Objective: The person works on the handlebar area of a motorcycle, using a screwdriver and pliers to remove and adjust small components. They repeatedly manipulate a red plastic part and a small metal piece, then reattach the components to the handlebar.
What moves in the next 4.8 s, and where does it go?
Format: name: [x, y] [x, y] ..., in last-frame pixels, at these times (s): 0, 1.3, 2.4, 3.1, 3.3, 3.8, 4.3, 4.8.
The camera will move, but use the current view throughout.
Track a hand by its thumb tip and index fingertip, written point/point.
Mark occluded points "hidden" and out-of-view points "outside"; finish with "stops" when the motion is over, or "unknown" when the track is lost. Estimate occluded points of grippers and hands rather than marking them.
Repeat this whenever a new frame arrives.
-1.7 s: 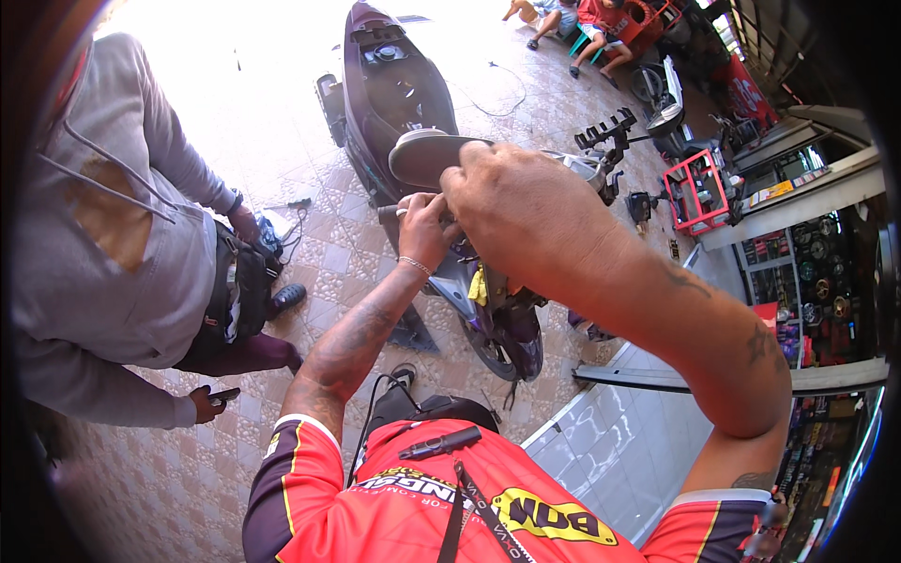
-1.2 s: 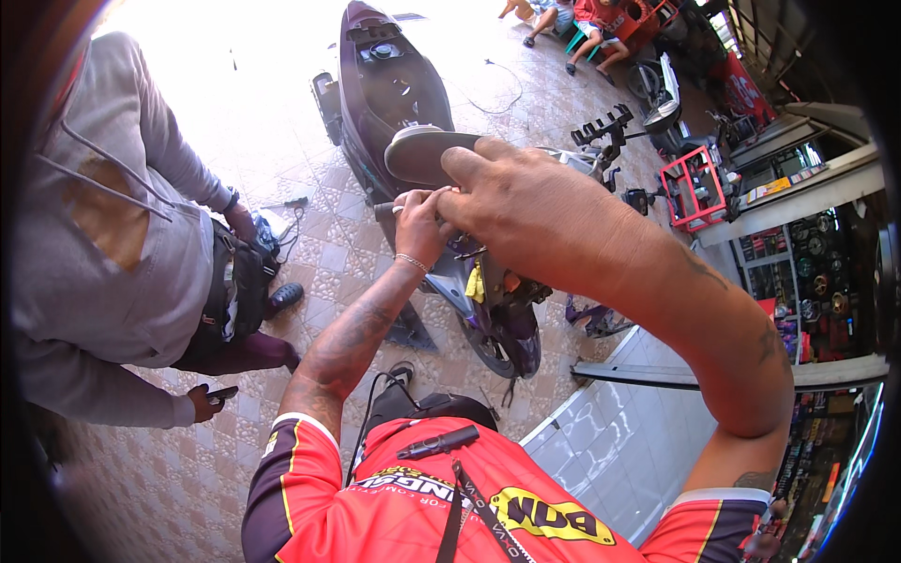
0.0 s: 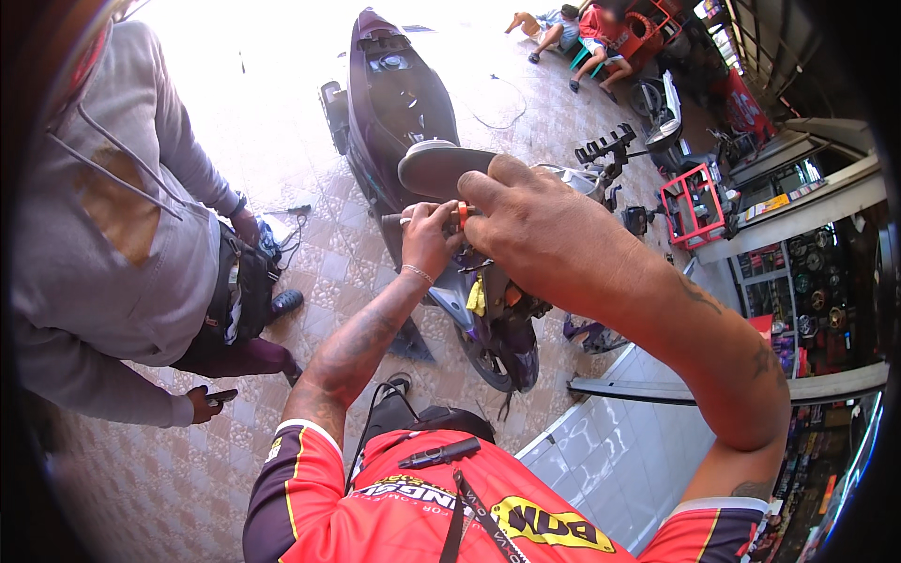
right hand: [479, 237]/[469, 212] [517, 223]/[507, 196] [518, 215]/[516, 196] [515, 211]/[513, 192] [487, 233]/[475, 206] [489, 228]/[488, 209] [504, 212]/[497, 189] [522, 215]/[514, 198]

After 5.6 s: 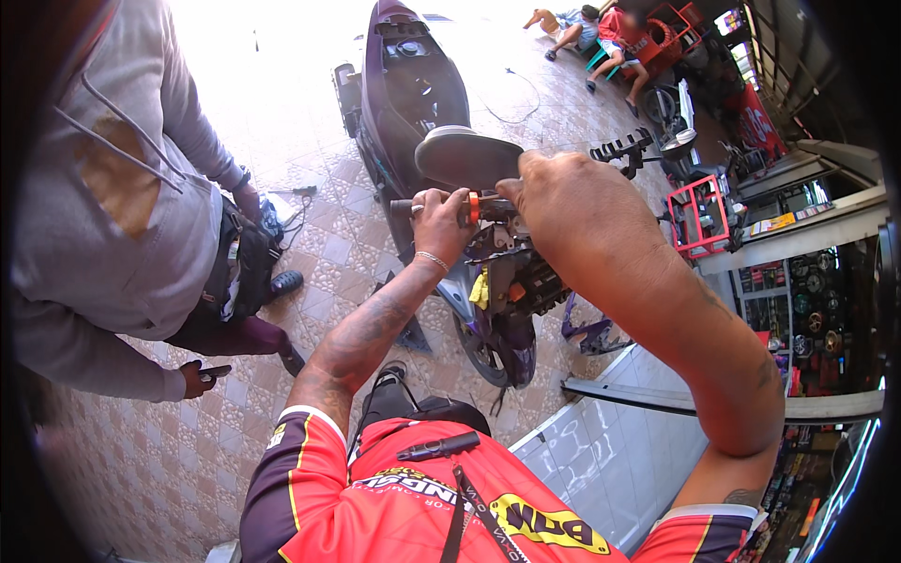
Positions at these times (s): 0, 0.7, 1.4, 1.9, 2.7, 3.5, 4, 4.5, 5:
teal-handled screwdriver: hidden hidden hidden [515, 178] [513, 196] [528, 195] [492, 195] [515, 186] [505, 192]
left hand: [470, 223]/[467, 193] [467, 228]/[462, 190] [416, 231]/[416, 230] [439, 219]/[453, 217] [457, 222]/[472, 215] stops
right hand: [543, 214]/[538, 202] [524, 187]/[533, 174] [506, 195]/[521, 166] [493, 203]/[499, 183] [513, 225]/[504, 191] [525, 226]/[525, 208] [517, 247]/[493, 214] [539, 224]/[537, 188] [516, 236]/[506, 214]

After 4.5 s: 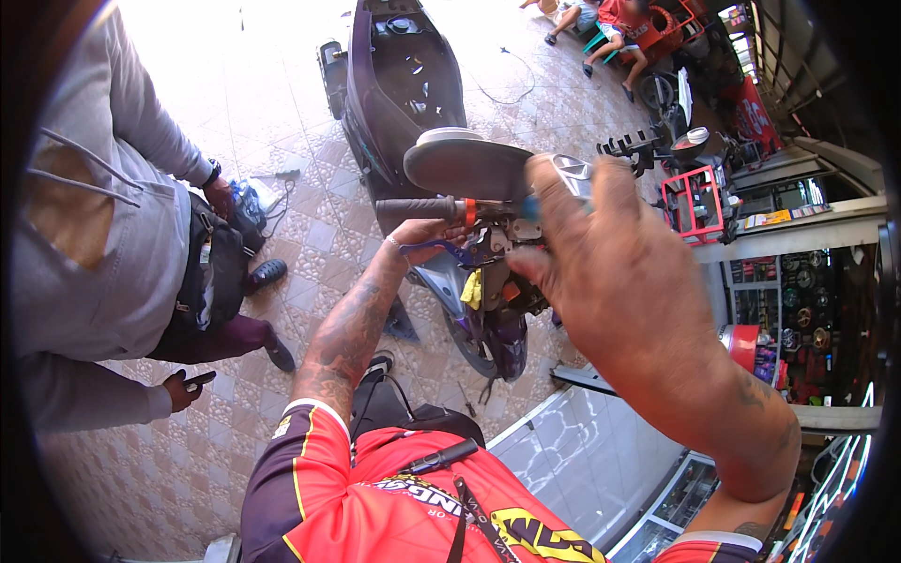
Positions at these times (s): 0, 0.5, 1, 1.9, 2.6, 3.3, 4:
teal-handled screwdriver: [527, 207] [517, 219] [530, 237] [481, 235] [495, 235] [508, 236] [598, 221]
right hand: [554, 256]/[554, 210] [529, 277]/[516, 249] [505, 287]/[494, 255] [460, 230]/[482, 233] [479, 226]/[486, 221] [494, 222]/[498, 219] [637, 206]/[660, 196]

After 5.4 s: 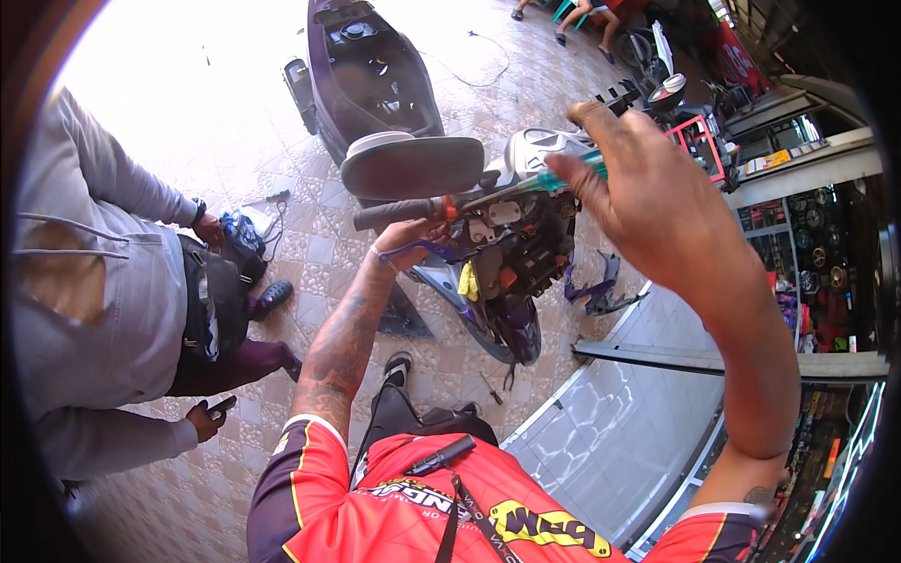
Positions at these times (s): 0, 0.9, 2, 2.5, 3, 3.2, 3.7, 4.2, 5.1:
teal-handled screwdriver: [552, 179] [528, 140] [526, 126] [515, 124] [534, 141] [546, 134] [518, 163] [537, 161] [464, 208]
left hand: [437, 215]/[448, 203] [433, 201]/[445, 192] [432, 190]/[442, 184] [433, 192]/[442, 185] [431, 194]/[444, 187] [431, 197]/[445, 189] [435, 204]/[445, 192] [437, 205]/[450, 194] [430, 208]/[445, 207]
right hand: [574, 163]/[582, 133] [534, 133]/[524, 94] [546, 111]/[538, 75] [539, 119]/[520, 83] [560, 138]/[542, 111] [568, 142]/[554, 116] [538, 163]/[534, 129] [562, 181]/[562, 103] [445, 207]/[464, 207]

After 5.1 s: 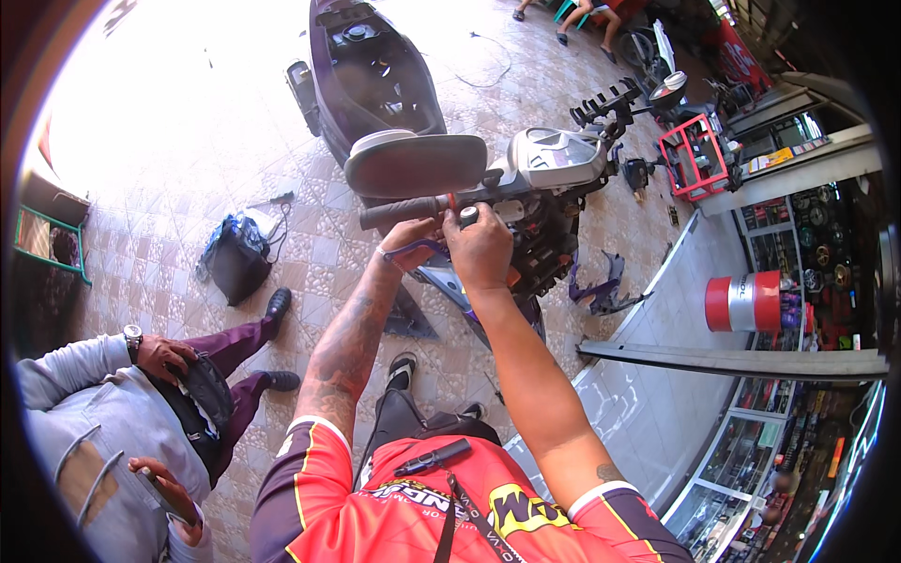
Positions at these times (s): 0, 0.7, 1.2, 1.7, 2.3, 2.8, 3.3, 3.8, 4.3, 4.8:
teal-handled screwdriver: [467, 215] [474, 223] [474, 220] [582, 178] [541, 170] [545, 173] [547, 164] [568, 170] [547, 171] [553, 148]
right hand: [448, 214]/[468, 214] [458, 216]/[468, 211] [459, 214]/[468, 209] [706, 108]/[654, 121] [633, 83]/[598, 116] [644, 90]/[598, 119] [592, 73]/[583, 96] [596, 167]/[603, 143] [562, 167]/[554, 123] [559, 131]/[557, 101]

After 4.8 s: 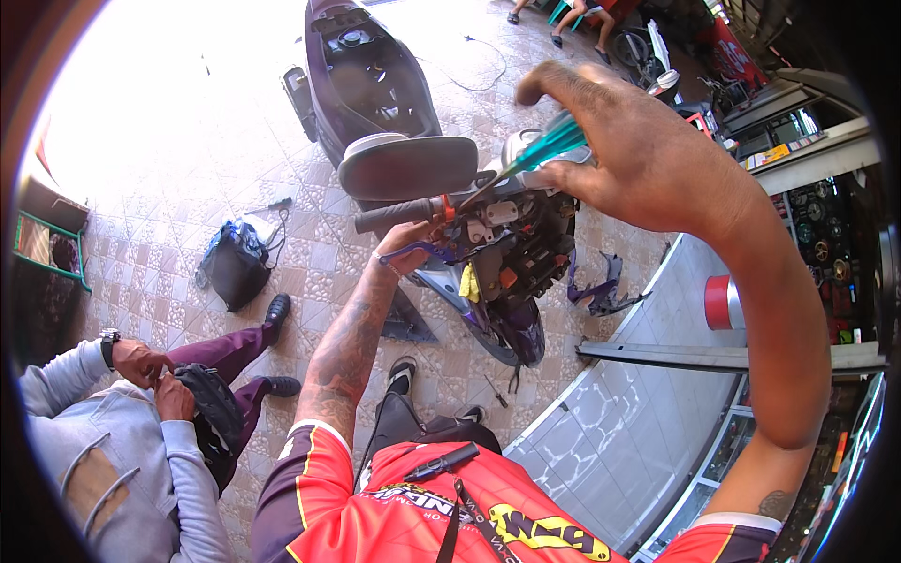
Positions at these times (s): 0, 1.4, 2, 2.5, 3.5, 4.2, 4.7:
teal-handled screwdriver: [543, 149] [562, 181] [618, 167] [587, 401] [480, 431] [565, 419] hidden
black-handled screwdriver: [498, 394] [498, 394] [498, 394] [498, 394] [499, 395] [619, 394] [593, 223]
left hand: [436, 216]/[445, 212] [436, 216]/[451, 208] [433, 216]/[446, 212] [392, 209]/[408, 199] [329, 142]/[345, 145] [403, 226]/[398, 215] [433, 222]/[434, 210]
right hand: [549, 132]/[547, 103] [562, 181]/[567, 132] [620, 162]/[654, 115] [584, 401]/[593, 382] [490, 406]/[495, 402] [612, 395]/[617, 386] [605, 227]/[634, 193]

